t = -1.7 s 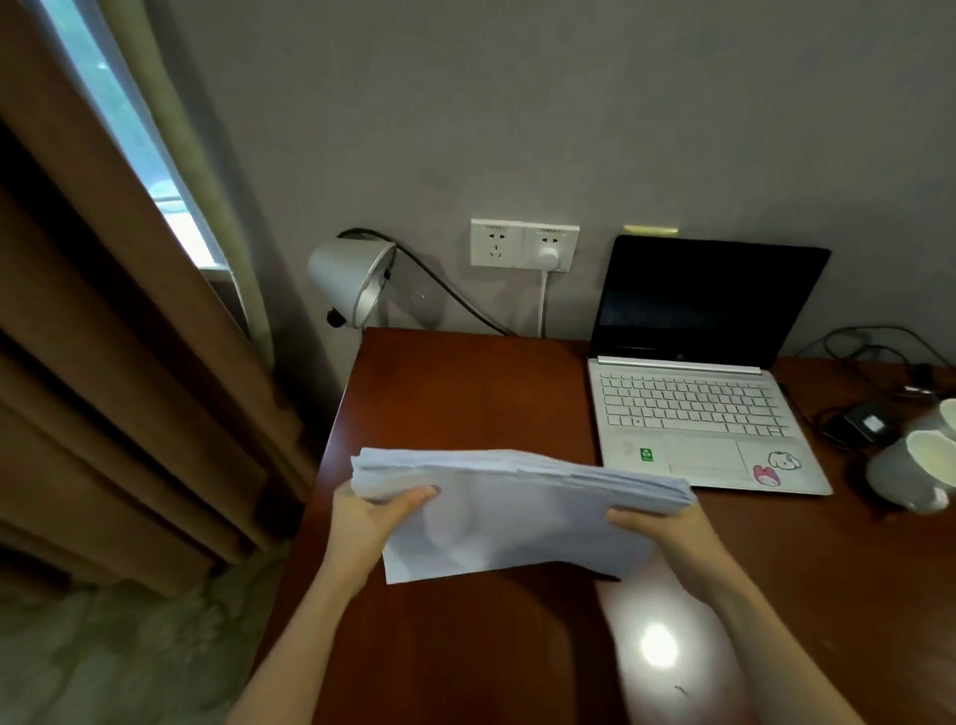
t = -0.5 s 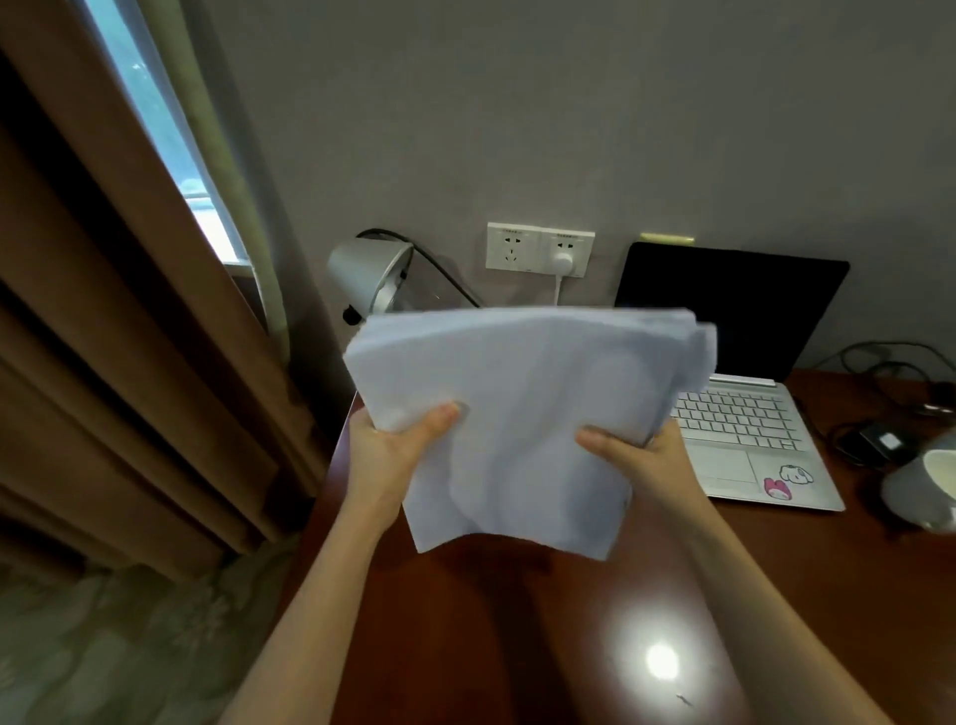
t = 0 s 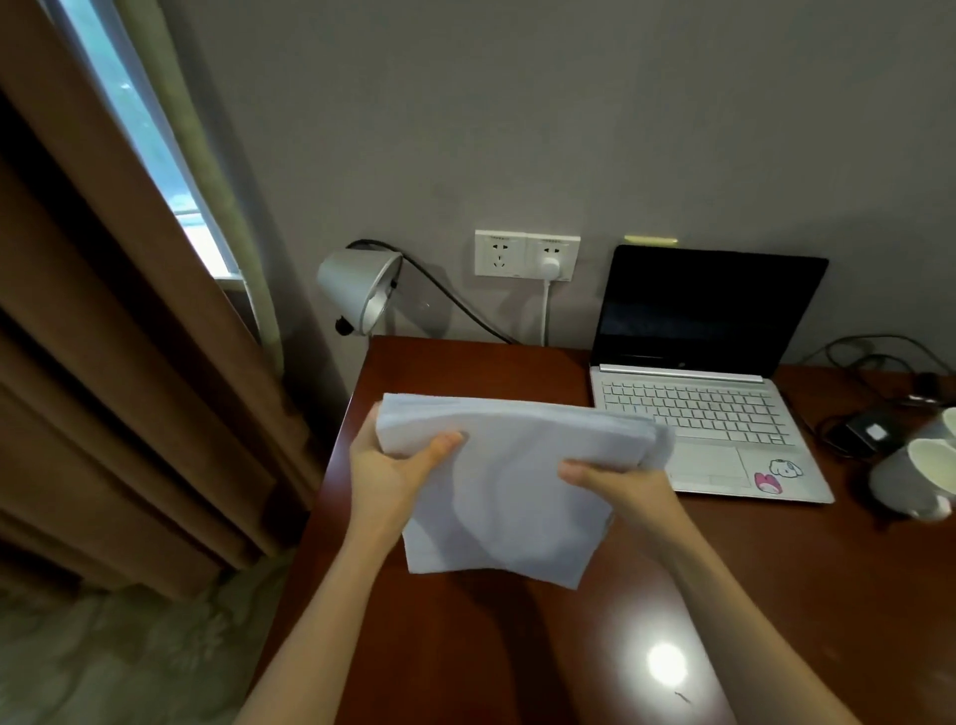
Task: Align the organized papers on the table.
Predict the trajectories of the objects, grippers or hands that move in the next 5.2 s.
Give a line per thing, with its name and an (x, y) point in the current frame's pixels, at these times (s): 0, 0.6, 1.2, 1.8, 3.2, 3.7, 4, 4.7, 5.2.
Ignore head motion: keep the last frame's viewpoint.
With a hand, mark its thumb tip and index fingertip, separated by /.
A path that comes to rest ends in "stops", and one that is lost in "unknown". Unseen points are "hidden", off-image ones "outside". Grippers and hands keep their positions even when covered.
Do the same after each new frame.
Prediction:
stack of white papers: (508, 483) (506, 468) (502, 468) (463, 444) (505, 452) (504, 456) (502, 442) (403, 569) (387, 592)
left hand: (459, 431)/(422, 397) (463, 448)/(425, 412) (448, 480)/(429, 457) (381, 417)/(382, 404) (489, 410)/(463, 361) (457, 431)/(432, 405) (425, 483)/(421, 463) (308, 610)/(302, 603) (291, 639)/(251, 648)
right hand: (562, 474)/(569, 431) (548, 484)/(557, 443) (540, 517)/(541, 483) (557, 438)/(563, 455) (550, 399)/(537, 392) (546, 484)/(547, 445) (525, 505)/(529, 485) (462, 604)/(469, 626) (447, 636)/(455, 654)

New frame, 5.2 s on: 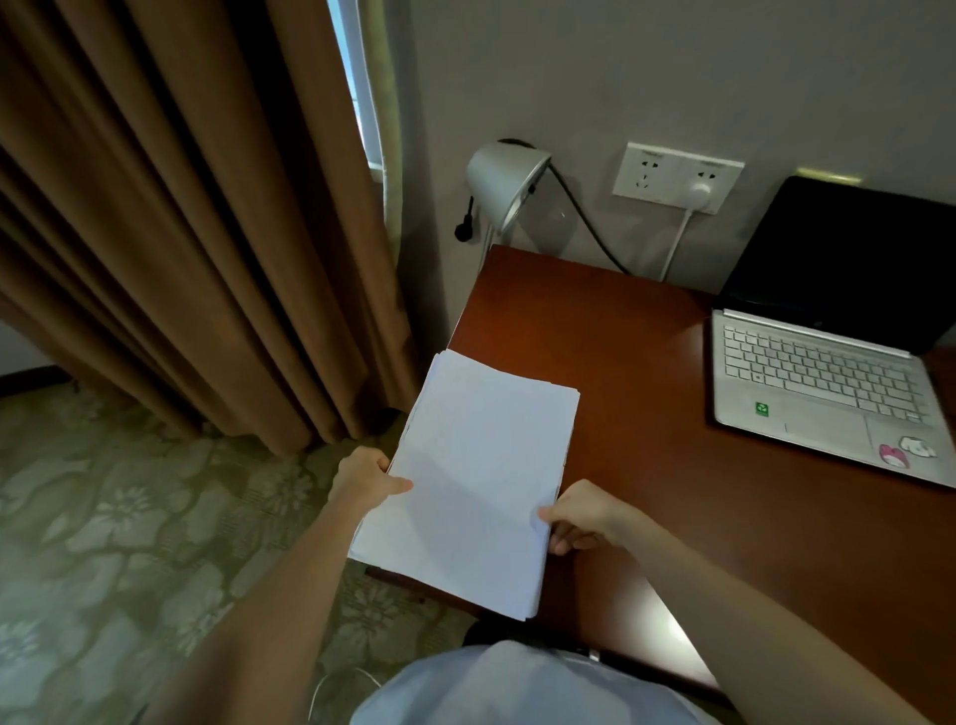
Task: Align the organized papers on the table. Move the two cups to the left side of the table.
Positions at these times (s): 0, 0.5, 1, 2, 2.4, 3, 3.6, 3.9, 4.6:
stack of white papers: (474, 478) (459, 480) (452, 436) stops
white ceramic cup: outside outside outside outside outside outside (621, 344) (529, 324) (524, 278)
white ceramic cup: outside outside outside outside outside outside (739, 371) (621, 343) (582, 294)
left hand: (410, 483)/(382, 480) (518, 459)/(535, 434) (771, 482)/(768, 468) outside outside outside (629, 348)/(635, 367) (526, 328)/(539, 340) (522, 272)/(531, 298)
right hand: (542, 515)/(547, 532) (574, 515)/(578, 527) (820, 512)/(817, 514) outside outside outside (794, 376)/(793, 398) (654, 343)/(652, 363) (601, 285)/(592, 305)

